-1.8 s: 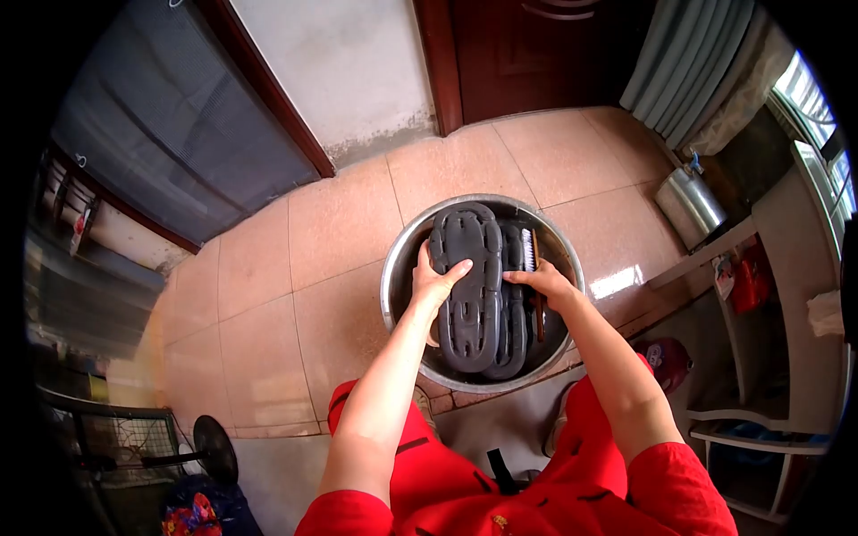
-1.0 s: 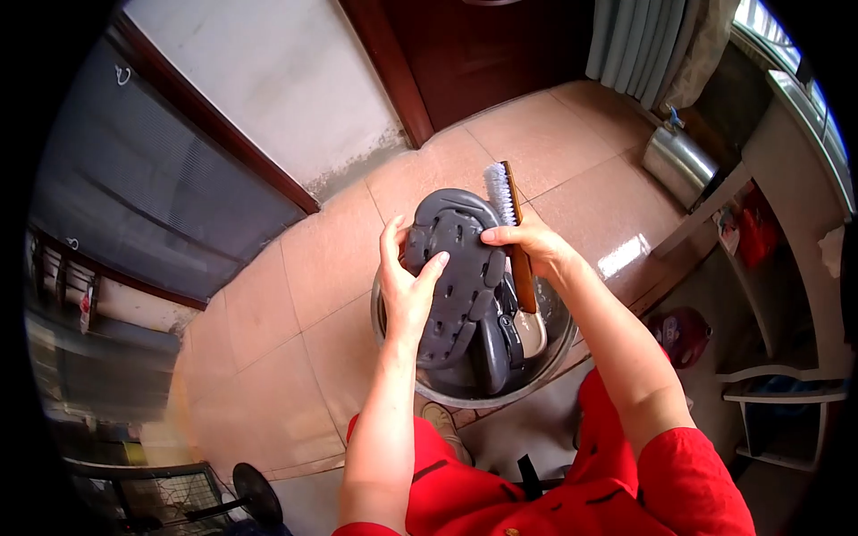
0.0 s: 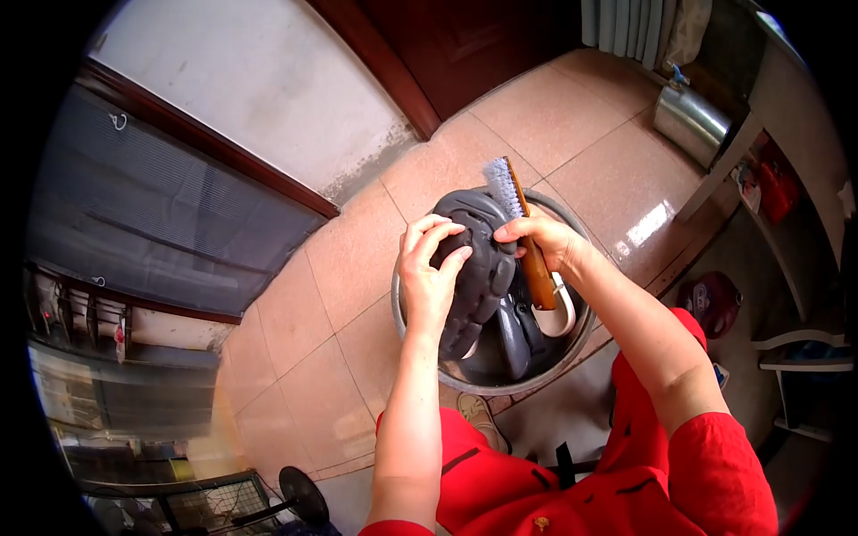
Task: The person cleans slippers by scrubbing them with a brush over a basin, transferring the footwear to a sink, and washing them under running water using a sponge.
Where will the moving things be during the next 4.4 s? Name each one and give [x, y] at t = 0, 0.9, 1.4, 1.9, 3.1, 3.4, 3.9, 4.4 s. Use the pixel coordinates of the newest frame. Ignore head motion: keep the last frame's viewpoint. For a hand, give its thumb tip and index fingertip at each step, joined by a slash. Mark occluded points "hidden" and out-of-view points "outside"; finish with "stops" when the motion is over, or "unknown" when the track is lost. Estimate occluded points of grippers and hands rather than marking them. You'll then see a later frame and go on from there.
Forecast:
dark gray clog slipper: [475, 271] [477, 275] [478, 274] [471, 275] [487, 264] [481, 268] [459, 293] [472, 293]
dark gray clog slipper: [516, 330] [516, 330] [516, 330] [516, 330] [516, 330] [516, 330] [516, 330] [520, 289]
wooden-handled scrub brush: [520, 230] [518, 229] [518, 230] [517, 230] [562, 205] [547, 208] [539, 245] [545, 256]
left hand: [466, 251]/[459, 233] [460, 244]/[464, 237] [461, 242]/[462, 238] [432, 226]/[435, 221] [414, 285]/[408, 268] [454, 243]/[439, 219] [443, 263]/[429, 262] [458, 263]/[438, 265]
right hand: [498, 234]/[494, 224] [489, 231]/[494, 223] [488, 230]/[491, 221] [488, 230]/[493, 222] [536, 188]/[539, 190] [515, 186]/[523, 195] [515, 275]/[548, 234] [517, 273]/[540, 251]

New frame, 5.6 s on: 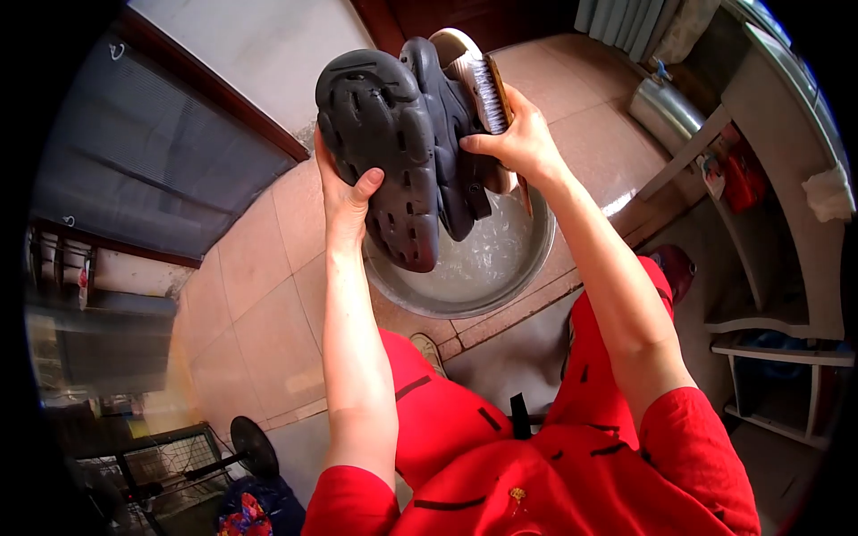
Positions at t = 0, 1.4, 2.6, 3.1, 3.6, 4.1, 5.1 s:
dark gray clog slipper: [385, 158] [406, 160] [398, 162] stops
dark gray clog slipper: [446, 137] [537, 150] [507, 129] [507, 130] [507, 129] [493, 135] [492, 134]
pale pink slide slipper: [469, 87] [516, 85] [489, 101] stops
left hand: [384, 172]/[329, 118] [397, 165]/[350, 124] unknown
right hand: [465, 143]/[487, 85] [469, 152]/[496, 100] [472, 153]/[491, 102] stops

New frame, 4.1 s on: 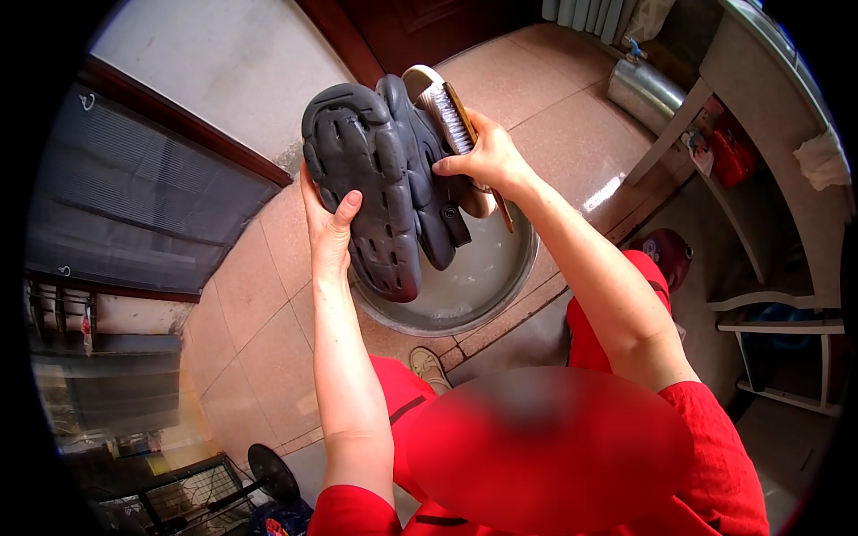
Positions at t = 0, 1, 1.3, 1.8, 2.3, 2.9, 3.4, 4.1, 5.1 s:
dark gray clog slipper: [366, 188] [365, 187] [365, 187] [339, 176] [337, 177] [362, 184] [339, 179] [352, 187] [350, 184]
dark gray clog slipper: [426, 172] [426, 172] [426, 172] [406, 147] [402, 147] [426, 164] [406, 149] [418, 162] [417, 163]
pale pink slide slipper: [441, 117] [440, 116] [440, 116] [418, 77] [413, 77] [436, 100] [414, 72] [424, 92] [426, 93]
wooden-handled scrub brush: [466, 141] [467, 140] [467, 140] [463, 115] [461, 113] [472, 127] [464, 111] [467, 124] [466, 122]

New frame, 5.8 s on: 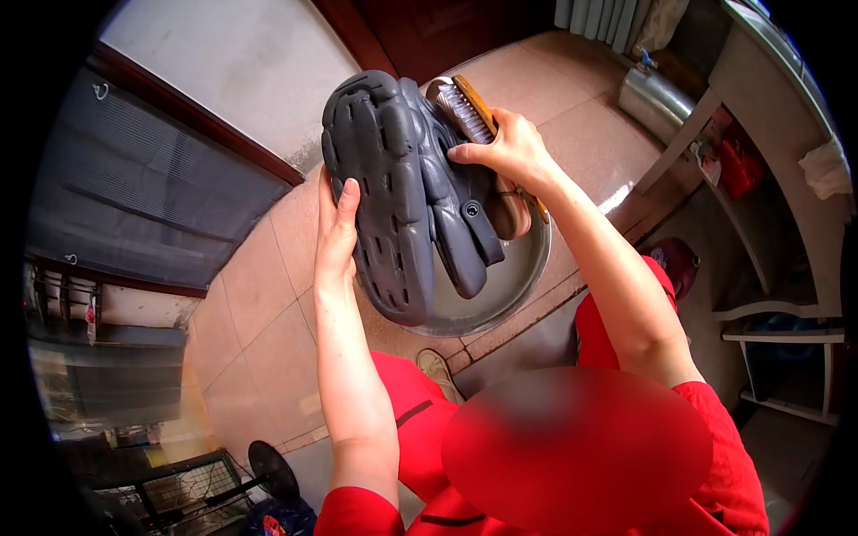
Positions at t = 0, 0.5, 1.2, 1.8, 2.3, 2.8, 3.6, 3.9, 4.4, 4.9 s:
dark gray clog slipper: [379, 196] [331, 175] [374, 180] [342, 163] [369, 187] [381, 255] [342, 269] [338, 238] [496, 81] hidden
dark gray clog slipper: [449, 190] [405, 135] [442, 166] [421, 133] [435, 170] [459, 233] [433, 239] [432, 205] [642, 98] hidden
pale pink slide slipper: [465, 137] [426, 61] [454, 93] [438, 57] [453, 105] [490, 178] [474, 202] [477, 156] [686, 90] hidden
pale pink slide slipper: hidden hidden hidden hidden hidden hidden [376, 180] [364, 141] [557, 13] [691, 35]
wooden-handled scrub brush: [485, 130] [474, 94] [491, 119] [490, 93] [486, 131] [513, 173] [515, 175] [520, 145] [771, 72] hidden
left hand: [351, 179]/[340, 152] [300, 210]/[289, 155] [353, 193]/[325, 157] [324, 205]/[288, 148] [347, 203]/[322, 163] [374, 248]/[350, 236] [370, 231]/[352, 236] [341, 170]/[333, 185] unknown
right hand: [458, 156]/[478, 127] [438, 136]/[468, 53] [456, 152]/[481, 91] [446, 134]/[475, 63] [450, 160]/[473, 107] [485, 202]/[502, 157] [492, 196]/[516, 150] [487, 161]/[527, 126] [746, 34]/[750, 60] unknown

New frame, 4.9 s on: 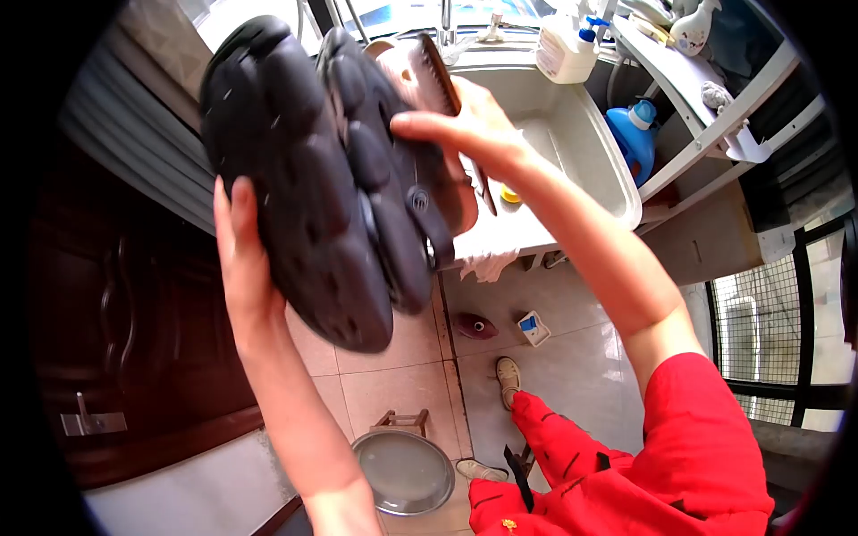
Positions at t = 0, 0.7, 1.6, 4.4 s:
dark gray clog slipper: [295, 181] [429, 182] stops
dark gray clog slipper: [389, 167] [475, 168] stops
pale pink slide slipper: [416, 94] [490, 135] stops
pale pink slide slipper: [341, 320] [391, 162] stops
wooden-handled scrub brush: [448, 110] [578, 171] [628, 320] [610, 354]
white soap dish with blue soap: [534, 328] [534, 328] [534, 328] [600, 340]
left hand: [238, 178]/[257, 149] [400, 230]/[377, 212] [387, 235]/[377, 228] [348, 231]/[342, 229]
right hand: [400, 129]/[414, 92] [564, 170]/[558, 159] [618, 318]/[615, 309] [602, 355]/[604, 352]

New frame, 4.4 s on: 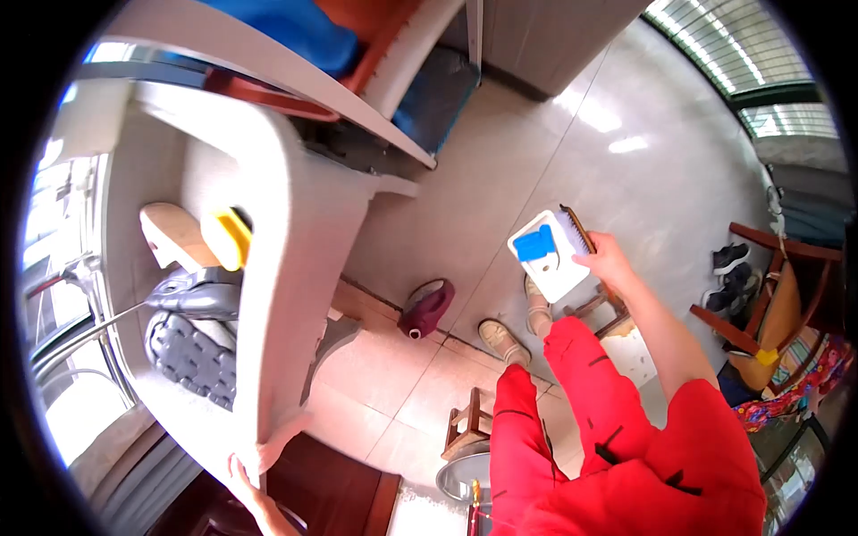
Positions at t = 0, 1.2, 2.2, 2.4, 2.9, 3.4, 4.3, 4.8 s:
wooden-handled scrub brush: [583, 244] hidden hidden hidden [419, 366] [460, 327] [445, 321] [533, 249]
maroon detergent bottle: [426, 308] [426, 308] [426, 308] [426, 308] [426, 308] [426, 308] [431, 308] [474, 225]
left hand: [230, 460]/[229, 452] [241, 450]/[245, 450] [245, 451]/[248, 451] [243, 451]/[247, 451] [238, 451]/[243, 446] [237, 453]/[245, 449] [241, 462]/[233, 459] [244, 451]/[246, 447]

